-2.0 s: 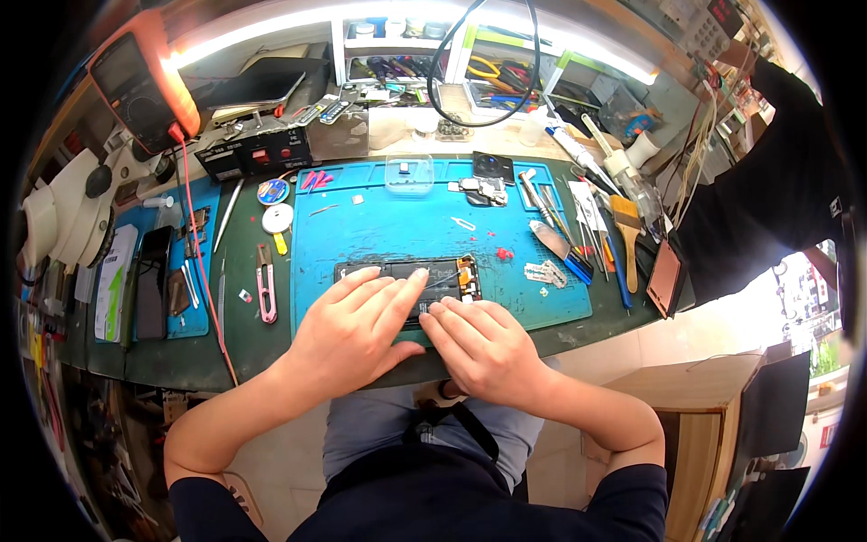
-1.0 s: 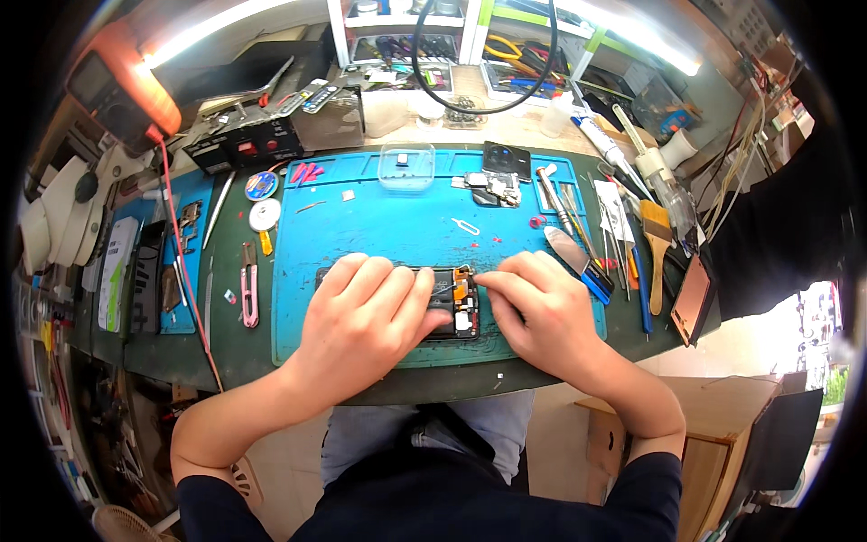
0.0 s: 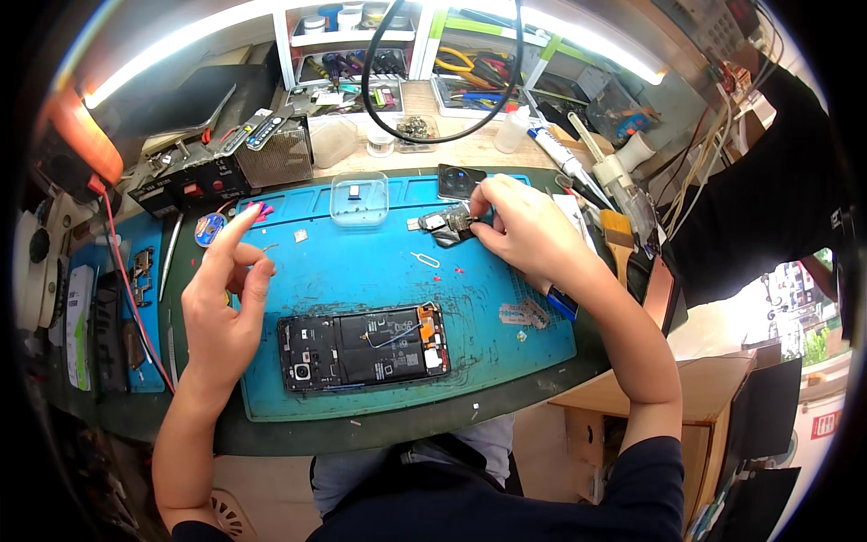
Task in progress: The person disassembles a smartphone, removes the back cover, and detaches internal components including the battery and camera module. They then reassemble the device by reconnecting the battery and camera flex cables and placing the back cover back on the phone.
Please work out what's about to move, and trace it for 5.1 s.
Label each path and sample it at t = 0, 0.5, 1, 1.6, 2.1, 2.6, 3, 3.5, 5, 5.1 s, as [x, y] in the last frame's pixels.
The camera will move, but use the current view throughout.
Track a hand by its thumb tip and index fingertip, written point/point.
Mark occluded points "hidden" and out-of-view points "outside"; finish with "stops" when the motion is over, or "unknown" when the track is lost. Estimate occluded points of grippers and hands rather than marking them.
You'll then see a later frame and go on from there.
small circuit board: [465, 221] [479, 223] [458, 289] [438, 290] [396, 311] [318, 252] [348, 288] [349, 299] [350, 264] [357, 262]
left hand: [264, 264]/[255, 209] [408, 345]/[441, 301] [394, 331]/[407, 285] [357, 340]/[359, 319] [380, 328]/[386, 295] [317, 266]/[316, 253] [345, 307]/[353, 269] [345, 313]/[372, 263] [339, 261]/[350, 243] [347, 260]/[356, 246]
right hand: [476, 228]/[480, 218] [498, 225]/[496, 213] [475, 291]/[468, 282] [444, 273]/[443, 266] [413, 321]/[403, 296] [407, 339]/[413, 330] [410, 332]/[405, 322] [405, 326]/[407, 318] [411, 379]/[412, 370] [438, 352]/[430, 353]

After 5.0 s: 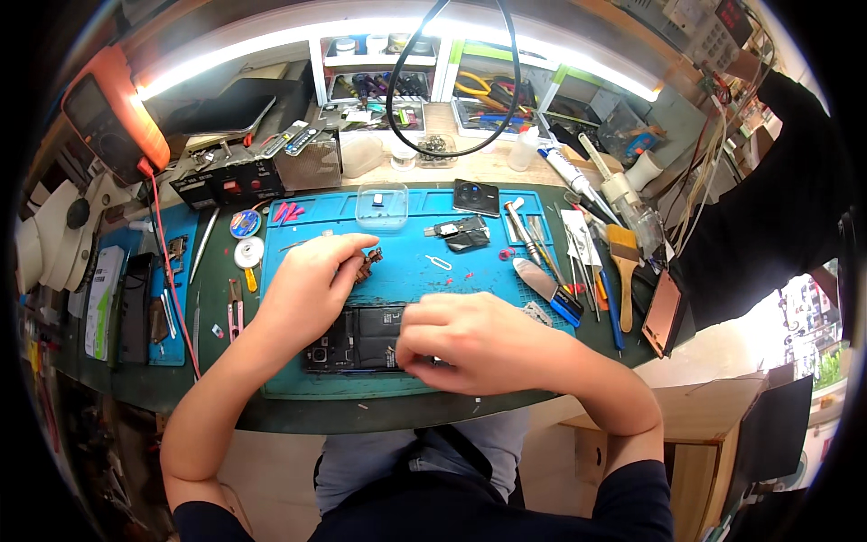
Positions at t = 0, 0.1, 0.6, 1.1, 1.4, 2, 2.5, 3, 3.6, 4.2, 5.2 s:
opened black smartphone: [377, 339] [377, 339] [391, 337] [379, 336] [379, 336] [379, 336] [379, 336] [396, 337] [398, 340] [404, 342] [389, 338]
small circuit board: [368, 263] [375, 261] [367, 261] [367, 261] [367, 261] [367, 259] [399, 263] [478, 282] [472, 312] [454, 330] [443, 328]
black speaker module with foil flap: [463, 233] [463, 233] [458, 235] [456, 231] [475, 219] [416, 260] [393, 270] stops
left hand: [359, 260]/[370, 245] [366, 260]/[375, 248] [375, 365]/[382, 338] [423, 366]/[432, 355] [449, 384]/[464, 359] [359, 271]/[349, 255] [388, 274]/[390, 247] [407, 350]/[446, 328] [399, 351]/[427, 329] [396, 353]/[421, 331] [402, 360]/[423, 333]
right hand: [418, 369]/[418, 360] [443, 344]/[435, 343] [464, 223]/[457, 215] [461, 223]/[455, 205] [479, 203]/[478, 194] [417, 247]/[417, 232] [409, 273]/[394, 242] [484, 307]/[465, 260] [478, 342]/[464, 287] [462, 363]/[447, 301] [454, 359]/[454, 326]

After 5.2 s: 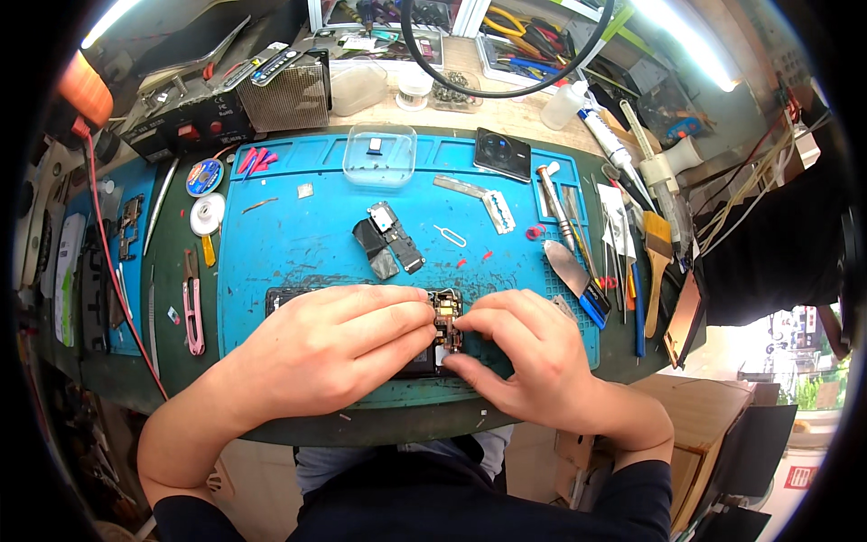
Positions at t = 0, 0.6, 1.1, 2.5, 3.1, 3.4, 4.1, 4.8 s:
small circuit board: [448, 322] [472, 318] [446, 318] [448, 312] [450, 315] [452, 317] [453, 324] [453, 315]
left hand: [394, 359]/[423, 328] [417, 388]/[448, 343] [399, 385]/[430, 344] [398, 387]/[424, 342] [399, 389]/[430, 346] [403, 392]/[434, 344] stops
right hand: [457, 355]/[463, 320] [494, 345]/[498, 329] [454, 353]/[461, 337] [452, 392]/[451, 317] [454, 387]/[450, 324] [492, 350]/[457, 322] [495, 366]/[463, 352] [492, 344]/[467, 325]

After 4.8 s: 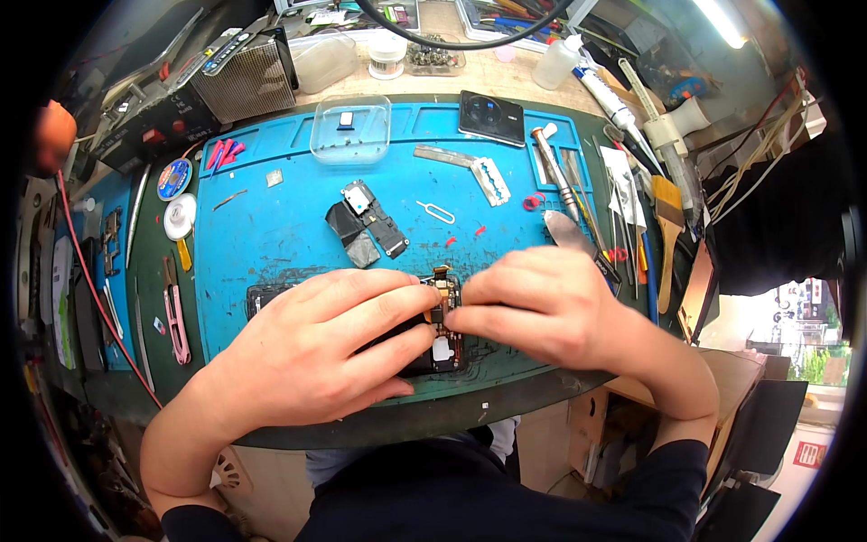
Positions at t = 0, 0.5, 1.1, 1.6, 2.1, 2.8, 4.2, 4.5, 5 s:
right hand: [491, 330]/[462, 311] [467, 318]/[454, 313] [460, 324]/[462, 313] [470, 322]/[461, 316] [496, 334]/[475, 320] [486, 343]/[452, 312] [477, 329]/[458, 304] [476, 329]/[461, 306] [492, 327]/[452, 309]

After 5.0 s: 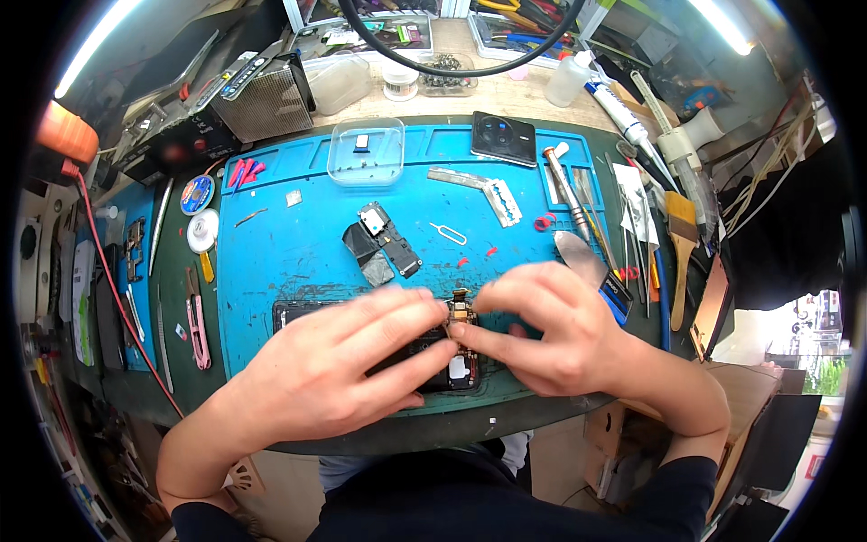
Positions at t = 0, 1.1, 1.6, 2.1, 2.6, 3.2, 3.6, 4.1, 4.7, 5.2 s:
opened black smartphone: [383, 347] [359, 322] [360, 320] [360, 315] [360, 316] [360, 320] [362, 319] [366, 320] [362, 317] [359, 315]
small circuit board: [461, 317] [452, 333] [452, 334] [457, 341] [454, 336] [450, 346] stops
left hand: [407, 395]/[437, 345] [447, 396]/[432, 371] [444, 392]/[432, 373] [439, 394]/[433, 374] [445, 394]/[432, 376] [432, 400]/[428, 379] [441, 399]/[428, 371] [436, 393]/[417, 338] [409, 327]/[408, 325] [413, 332]/[411, 328]
right hand: [504, 343]/[464, 325] [496, 347]/[450, 337] [495, 351]/[453, 336] [502, 351]/[470, 332] [497, 363]/[456, 345] [496, 367]/[461, 332] stops

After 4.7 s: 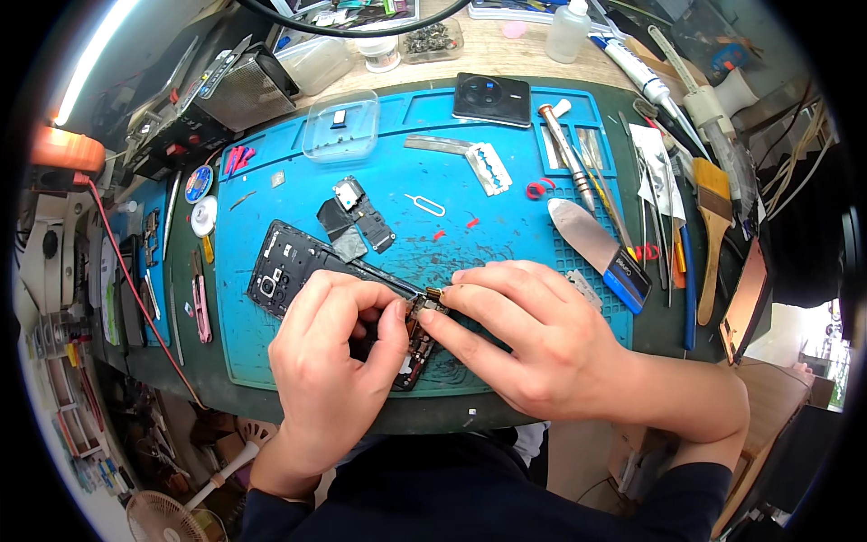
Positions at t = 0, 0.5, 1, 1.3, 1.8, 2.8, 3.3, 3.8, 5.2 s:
small circuit board: [424, 324] [427, 323] [431, 327] [434, 327] [432, 327] [436, 329] [439, 334] stops
left hand: [392, 306]/[387, 305] [396, 311]/[390, 308] [395, 314]/[395, 299] [404, 339]/[395, 306] [394, 336]/[397, 318] [402, 325]/[400, 312] [409, 327]/[405, 312] [412, 330]/[406, 314] [406, 324]/[403, 310]
right hand: [475, 355]/[447, 311] [479, 357]/[449, 313] [484, 358]/[447, 317] [483, 358]/[444, 317] [486, 354]/[447, 315] [490, 353]/[443, 317] [489, 353]/[444, 322] [493, 350]/[444, 325] [461, 334]/[442, 321]

